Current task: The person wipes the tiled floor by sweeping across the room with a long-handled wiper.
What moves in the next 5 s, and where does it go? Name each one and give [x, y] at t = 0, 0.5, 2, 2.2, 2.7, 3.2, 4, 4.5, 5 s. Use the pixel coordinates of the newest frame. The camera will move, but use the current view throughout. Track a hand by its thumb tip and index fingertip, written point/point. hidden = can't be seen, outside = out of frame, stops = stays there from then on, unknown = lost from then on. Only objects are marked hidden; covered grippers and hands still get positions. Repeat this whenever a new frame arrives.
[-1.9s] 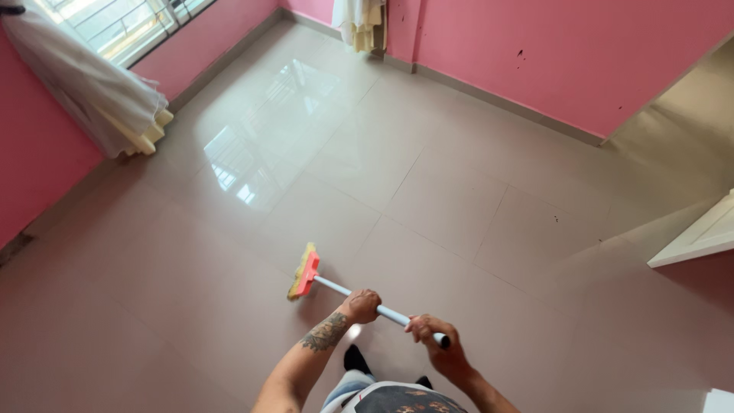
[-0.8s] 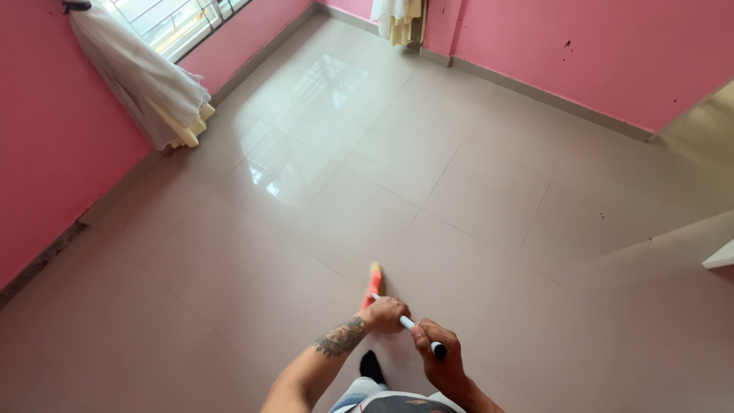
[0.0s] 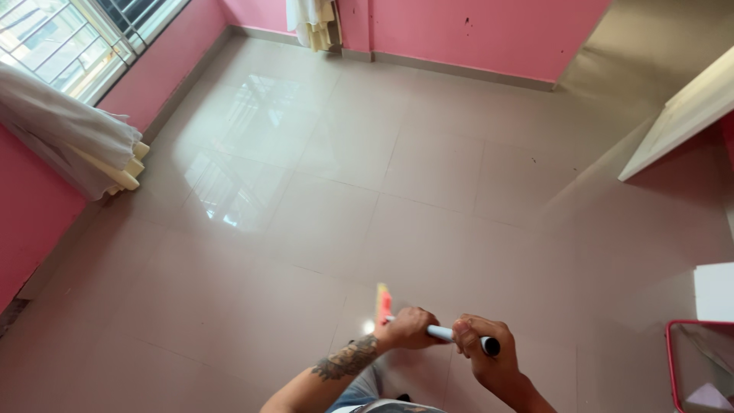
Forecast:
long-handled broom with red and yellow head: [431, 330] [390, 340] [275, 365] [258, 334] [215, 284] [233, 411] [190, 310] [163, 307] [156, 389]
left hand: [443, 342]/[434, 335] [402, 352]/[402, 349] [306, 377]/[306, 371] [289, 342]/[286, 337] [258, 312]/[257, 312] outside/[274, 409] [229, 341]/[228, 341] [211, 337]/[210, 335] [203, 403]/[214, 403]
right hand: [463, 321]/[461, 347] [365, 318]/[379, 340] [241, 348]/[245, 370] [226, 328]/[227, 347] [230, 336]/[225, 355] outside [166, 354]/[159, 369] [139, 381]/[132, 397] [96, 362]/[92, 385]

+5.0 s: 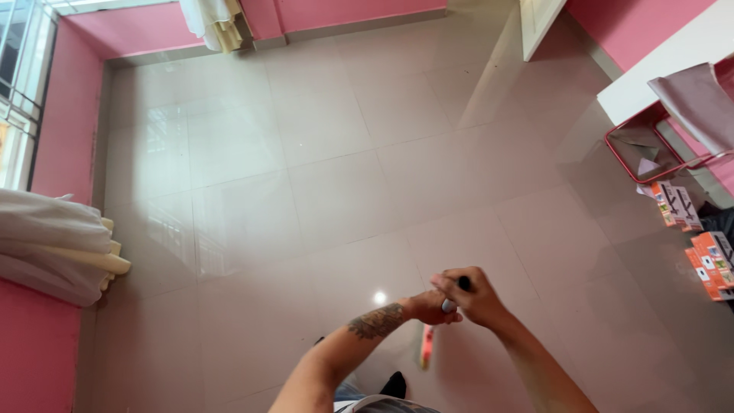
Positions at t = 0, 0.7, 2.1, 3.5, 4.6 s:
long-handled broom with red and yellow head: [445, 307] [344, 282] [271, 366] [204, 357] [215, 321]
left hand: [457, 316]/[460, 314] [360, 293]/[356, 290] [295, 365]/[298, 362] [232, 380]/[238, 371] [250, 339]/[252, 331]
right hand: [437, 278]/[447, 298] [359, 271]/[360, 293] [243, 372]/[252, 395] [137, 381]/[143, 406] [156, 286]/[155, 314]

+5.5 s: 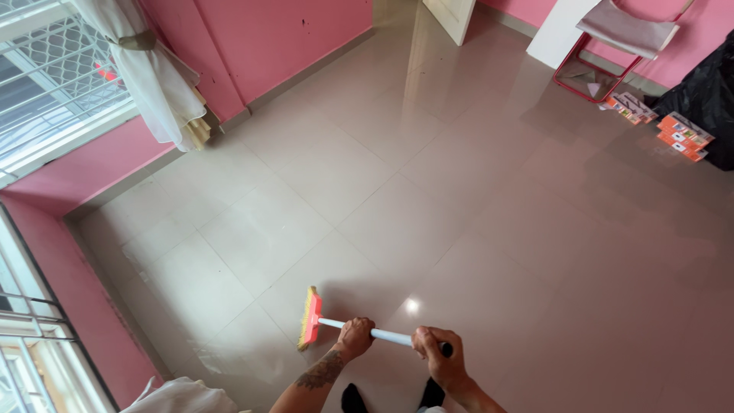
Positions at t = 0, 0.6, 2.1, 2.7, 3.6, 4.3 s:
long-handled broom with red and yellow head: [374, 333] [458, 337] [471, 309] [385, 331] [427, 363] [313, 327]
left hand: [376, 332]/[373, 332] [472, 342]/[463, 337] [480, 326]/[470, 319] [385, 333]/[386, 332] [438, 382]/[436, 376] [324, 330]/[323, 330]
right hand: [425, 328]/[425, 353] [445, 324]/[468, 351] [482, 304]/[476, 314] [417, 329]/[424, 351] [412, 362]/[414, 377] [342, 331]/[336, 353]

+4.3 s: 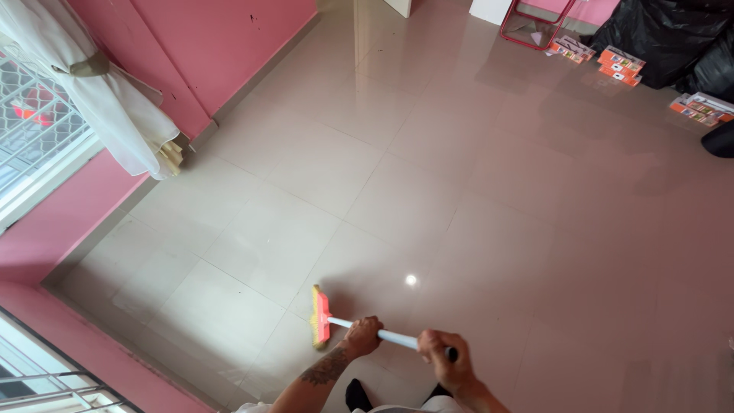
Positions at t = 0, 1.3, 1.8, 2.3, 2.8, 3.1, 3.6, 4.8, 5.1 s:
long-handled broom with red and yellow head: [381, 334] [452, 288] [492, 244] [468, 225] [489, 196] [534, 163] [504, 167] [546, 114] [526, 128]
left hand: [383, 334]/[381, 334] [441, 290]/[438, 288] [489, 257]/[472, 256] [468, 242]/[459, 240] [472, 214]/[469, 216] [518, 183]/[513, 180] [500, 188]/[495, 188] [536, 140]/[527, 145] [530, 145]/[526, 148]
right hand: [430, 333]/[428, 356] [509, 267]/[513, 291] [555, 200]/[559, 230] [488, 197]/[492, 212] [551, 145]/[555, 167] [585, 105]/[592, 130] [521, 132]/[525, 147] [568, 58]/[578, 76] [535, 98]/[550, 110]

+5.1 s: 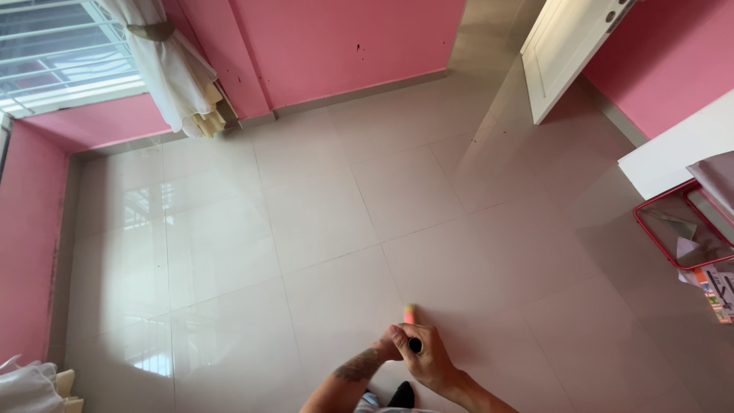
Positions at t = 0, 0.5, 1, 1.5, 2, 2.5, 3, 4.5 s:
long-handled broom with red and yellow head: [412, 337] [330, 321] [418, 296] [456, 293] [375, 278] [432, 222] [472, 202] [479, 135]
left hand: [434, 349]/[432, 348] [331, 322]/[330, 323] [427, 304]/[416, 305] [463, 309]/[459, 302] [377, 290]/[374, 289] [438, 237]/[428, 242] [480, 208]/[479, 205] [482, 151]/[476, 151]
right hand: [391, 328]/[409, 353] [365, 301]/[366, 326] [469, 265]/[474, 288] [432, 278]/[449, 296] [403, 261]/[411, 277] [488, 171]/[498, 193] [456, 176]/[472, 185] [471, 91]/[480, 100]

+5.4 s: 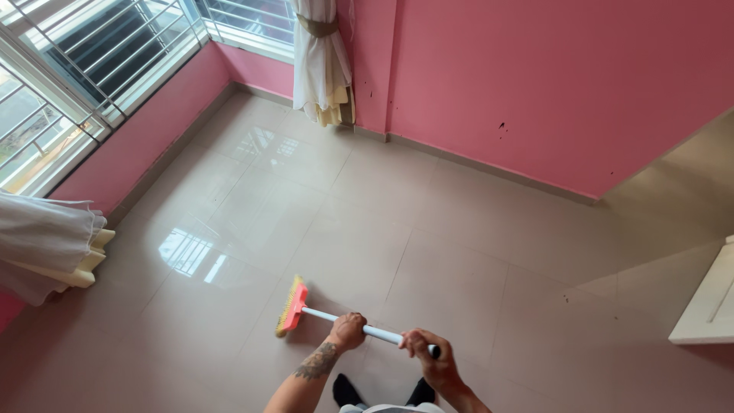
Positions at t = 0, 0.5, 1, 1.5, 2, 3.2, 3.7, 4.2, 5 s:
long-handled broom with red and yellow head: [366, 329] [483, 338] [410, 319] [376, 287] [473, 280] [417, 234] [478, 232] [393, 204] [455, 164]
left hand: [368, 329]/[365, 331] [490, 342]/[482, 340] [419, 322]/[417, 318] [378, 287]/[377, 291] [475, 291]/[472, 289] [417, 243]/[413, 246] [494, 235]/[493, 236] [399, 223]/[393, 224] [458, 185]/[452, 188]
right hand: [414, 334]/[410, 353] [508, 312]/[501, 326] [389, 301]/[409, 318] [409, 282]/[402, 290] [521, 250]/[528, 275] [469, 215]/[466, 229] [461, 196]/[474, 211] [396, 171]/[404, 187] [495, 110]/[503, 130]

